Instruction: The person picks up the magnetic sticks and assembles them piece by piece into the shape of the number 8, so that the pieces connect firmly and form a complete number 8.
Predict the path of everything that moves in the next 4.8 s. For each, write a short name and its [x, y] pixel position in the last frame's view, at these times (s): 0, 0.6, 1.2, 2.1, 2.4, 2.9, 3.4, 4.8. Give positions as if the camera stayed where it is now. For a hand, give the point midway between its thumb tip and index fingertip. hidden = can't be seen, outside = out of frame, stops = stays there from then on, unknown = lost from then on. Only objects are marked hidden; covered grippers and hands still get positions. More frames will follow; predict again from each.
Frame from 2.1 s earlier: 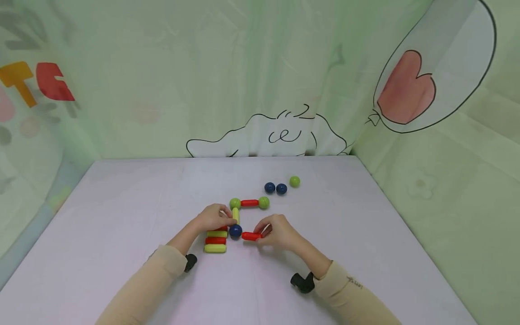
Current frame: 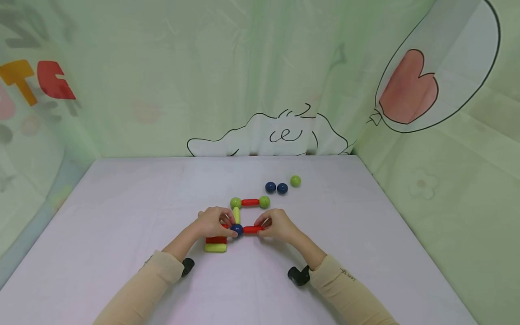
blue magnetic ball: [282, 189] [282, 189] [282, 189] [282, 189] [282, 189] [282, 189] [282, 188] [281, 200]
right hand: [268, 230] [268, 229] [267, 229] [265, 226] [266, 221] [279, 202] [292, 188] [293, 198]

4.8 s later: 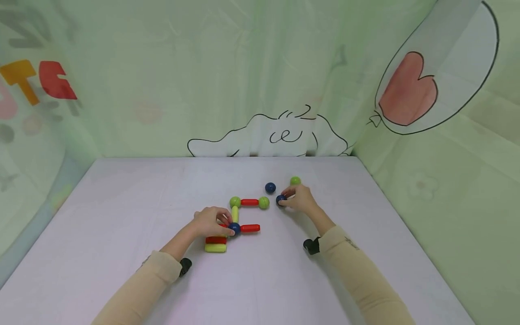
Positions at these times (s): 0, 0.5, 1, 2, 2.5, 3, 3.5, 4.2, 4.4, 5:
blue magnetic ball: [281, 200] [278, 215] [270, 226] [267, 229] stops
right hand: [292, 199] [289, 213] [283, 224] [279, 227] [280, 226] [271, 223] [251, 238] [230, 249] [229, 251] [231, 258]

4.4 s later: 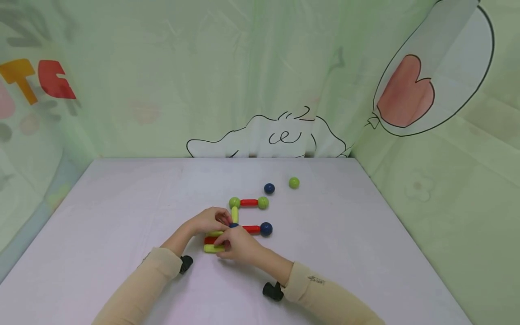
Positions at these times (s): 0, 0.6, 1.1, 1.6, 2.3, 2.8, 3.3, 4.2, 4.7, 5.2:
yellow magnetic stick: [214, 248] [217, 257] [233, 259] [250, 256] [272, 244] [284, 231] [285, 222] [275, 217] [272, 217] [269, 216]
left hand: [242, 226] [244, 226] [249, 226] [258, 229] [260, 231] [262, 221] [254, 200] [262, 202] [262, 202] unknown
right hand: [228, 251] [230, 258] [246, 261] [263, 257] [285, 246] [298, 233] [298, 223] [289, 217] [286, 216] [283, 216]

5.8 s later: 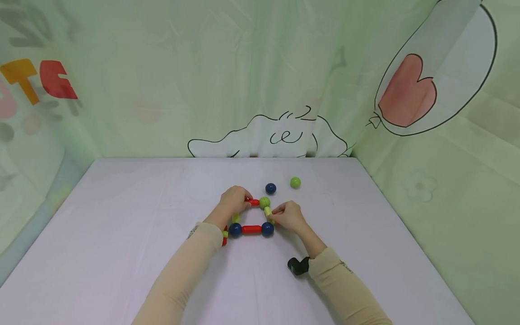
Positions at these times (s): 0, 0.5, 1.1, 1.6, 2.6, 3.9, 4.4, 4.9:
left hand: [263, 202] [263, 202] [263, 202] [268, 211] [258, 229] [229, 224] stops
right hand: [282, 216] [281, 216] [280, 215] [280, 215] [279, 214] [271, 214] [257, 221] [250, 227]

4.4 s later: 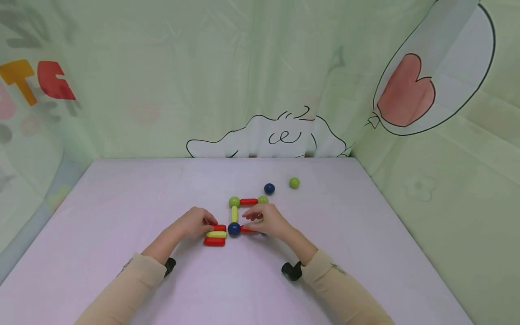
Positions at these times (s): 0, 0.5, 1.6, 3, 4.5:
red magnetic stick: [217, 227] [216, 225] [217, 238] [235, 246] [234, 246]
left hand: [227, 227] [227, 225] [228, 239] [249, 248] [248, 248]
right hand: [256, 221] [248, 227] [250, 227] [251, 227] [271, 198]

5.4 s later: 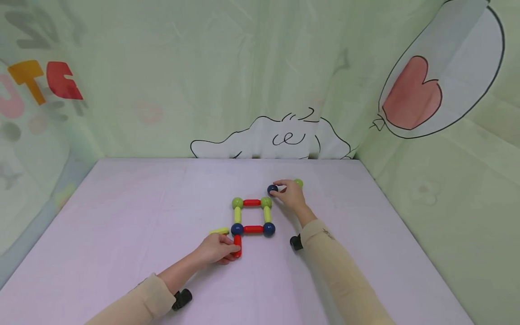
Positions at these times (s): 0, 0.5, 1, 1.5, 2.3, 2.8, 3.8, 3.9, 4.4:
blue magnetic ball: [272, 190] [273, 190] [276, 198] [279, 214] [279, 239] [266, 251] [242, 265] stops
right hand: [284, 188] [284, 189] [288, 196] [291, 211] [291, 236] [277, 249] [254, 263] stops

